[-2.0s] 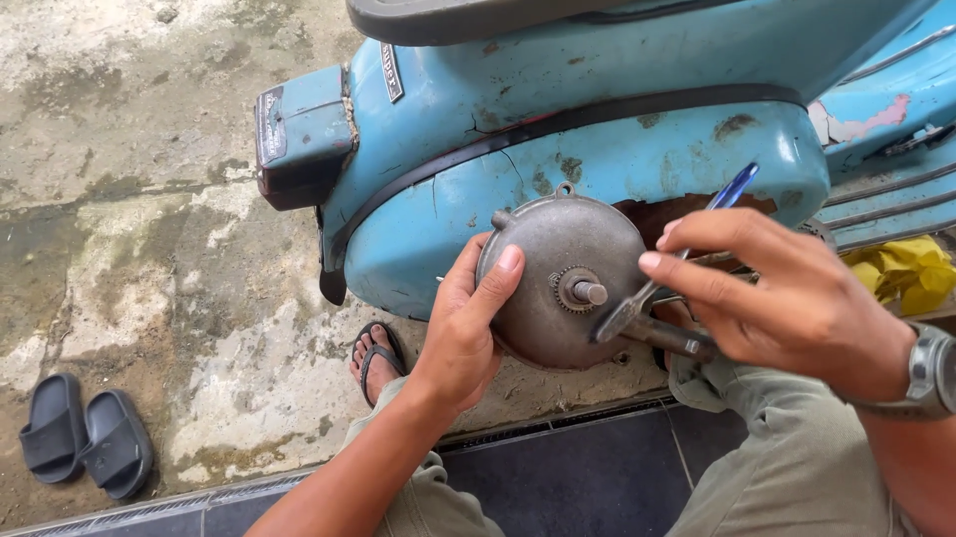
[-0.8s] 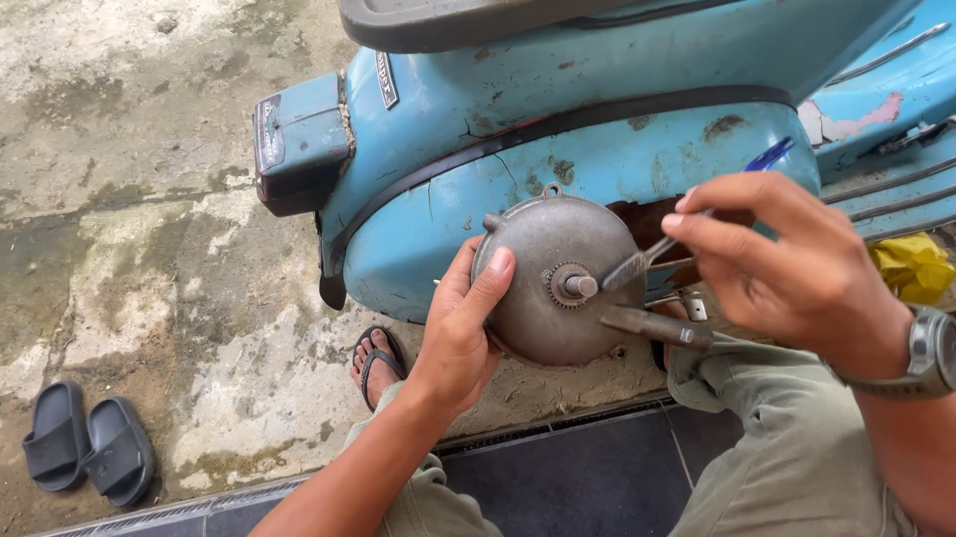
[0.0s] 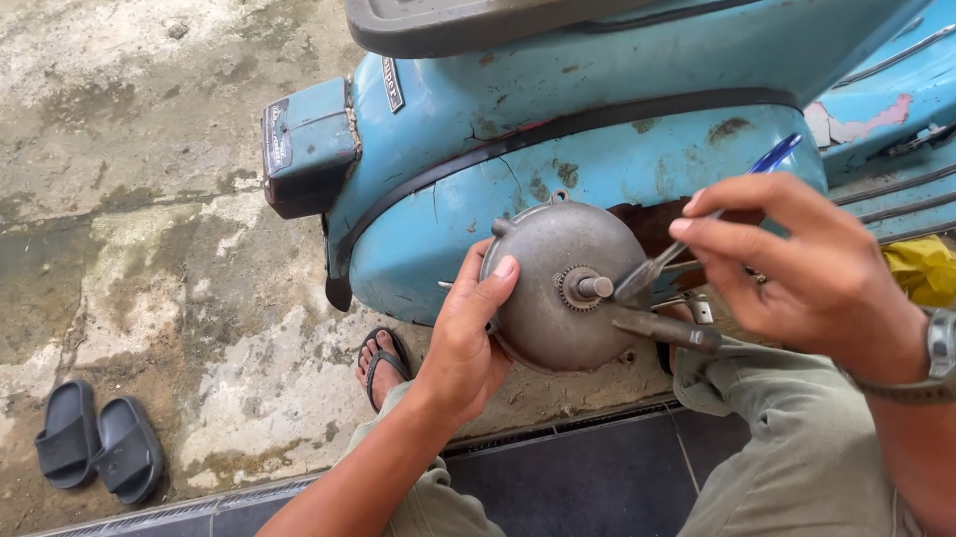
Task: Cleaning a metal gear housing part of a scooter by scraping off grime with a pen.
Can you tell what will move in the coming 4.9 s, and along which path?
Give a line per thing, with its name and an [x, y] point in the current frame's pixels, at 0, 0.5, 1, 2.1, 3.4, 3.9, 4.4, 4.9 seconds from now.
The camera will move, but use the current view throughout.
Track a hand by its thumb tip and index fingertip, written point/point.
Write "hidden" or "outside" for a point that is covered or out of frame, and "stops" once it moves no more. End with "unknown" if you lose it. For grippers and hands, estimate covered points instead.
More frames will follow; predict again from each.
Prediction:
round grey metal gear housing: [569, 286] [563, 281] [563, 281] [562, 283] [536, 289] [534, 290] [523, 286] [521, 286]
pen-like brush with blue handle: [699, 227] [698, 226] [694, 232] [708, 233] [697, 256] [673, 279] [658, 299] [661, 300]
left hand: [506, 262]/[525, 243] [501, 262]/[514, 240] [501, 265]/[514, 242] [496, 268]/[478, 239] [448, 275]/[496, 247] [447, 276]/[502, 246] [430, 271]/[486, 244] [424, 269]/[472, 248]
right hand: [705, 242]/[683, 233] [710, 242]/[681, 228] [695, 254]/[670, 238] [705, 252]/[689, 239] [700, 263]/[691, 248] [674, 299]/[667, 279] [668, 307]/[659, 293] [665, 309]/[659, 290]

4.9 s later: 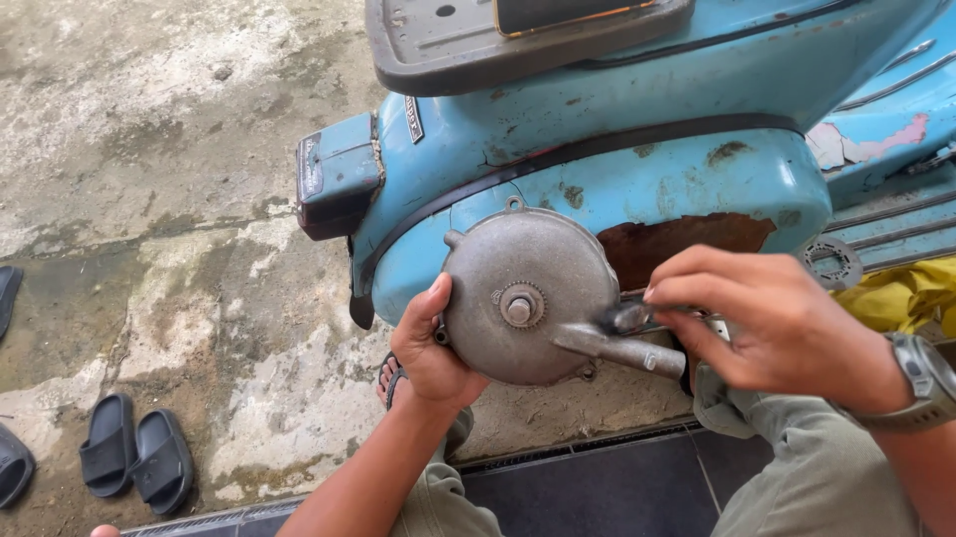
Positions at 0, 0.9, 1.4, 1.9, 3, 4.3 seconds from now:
round grey metal gear housing: [529, 298] [533, 305] [535, 308] [536, 307] [538, 314] [546, 326]
pen-like brush with blue handle: [657, 309] [665, 321] [668, 299] [666, 309] [665, 327] [677, 304]
left hand: [438, 282]/[483, 263] [442, 289]/[490, 269] [447, 292]/[492, 270] [447, 290]/[495, 269] [448, 296]/[488, 276] [464, 303]/[508, 287]
right hand: [660, 317]/[654, 299] [659, 328]/[651, 322] [669, 306]/[663, 295] [655, 319]/[650, 305] [656, 332]/[644, 324] [676, 307]/[667, 295]

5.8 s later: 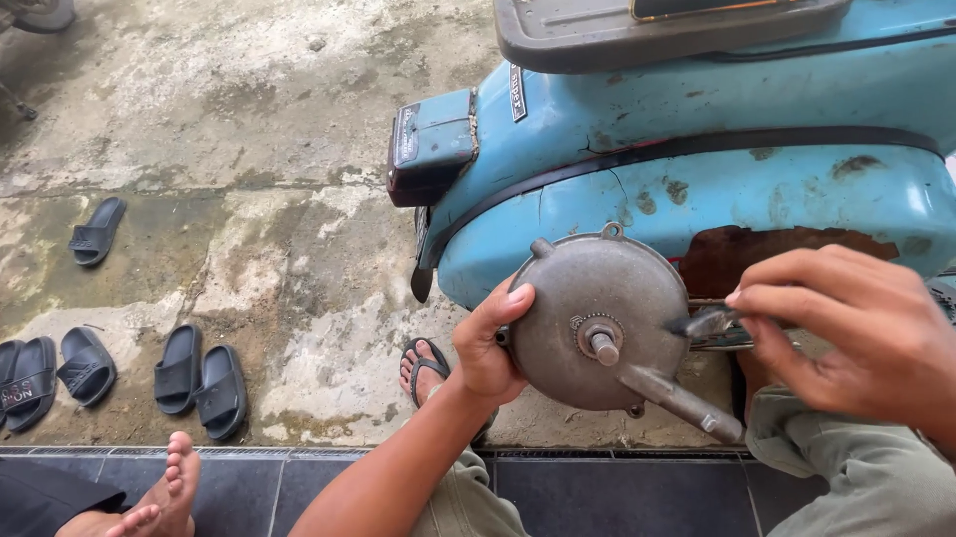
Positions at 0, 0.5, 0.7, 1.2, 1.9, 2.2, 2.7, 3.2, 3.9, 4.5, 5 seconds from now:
round grey metal gear housing: [597, 322] [630, 315] [626, 317] stops
pen-like brush with blue handle: [741, 310] [784, 311] [768, 325] [765, 314] [779, 308] [782, 302] [772, 316] [769, 320] [790, 293] [780, 303] [782, 296]
left hand: [524, 289]/[577, 258] [557, 279]/[613, 250] [556, 280]/[609, 254] [550, 280]/[602, 252] [546, 282]/[593, 258] stops
right hand: [745, 313]/[735, 309] [781, 314]/[766, 307] [769, 336]/[755, 326] [770, 323]/[753, 310] [782, 305]/[762, 299] [780, 302]/[760, 300] [768, 327]/[753, 313] [770, 326]/[751, 319] [788, 293]/[767, 290] [775, 310]/[758, 304] [780, 301]/[760, 294]

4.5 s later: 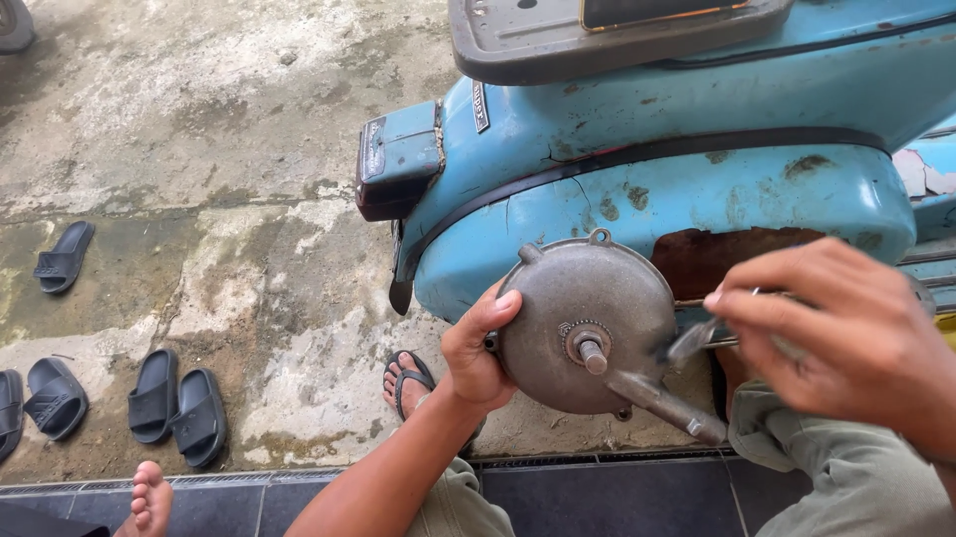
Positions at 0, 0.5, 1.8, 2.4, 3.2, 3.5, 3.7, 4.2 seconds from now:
right hand: [731, 312]/[715, 308] [736, 304]/[717, 298] [734, 308]/[712, 303] [723, 333]/[705, 320] [726, 329]/[705, 319] [723, 334]/[702, 321] [738, 309]/[717, 297] [741, 297]/[724, 289]

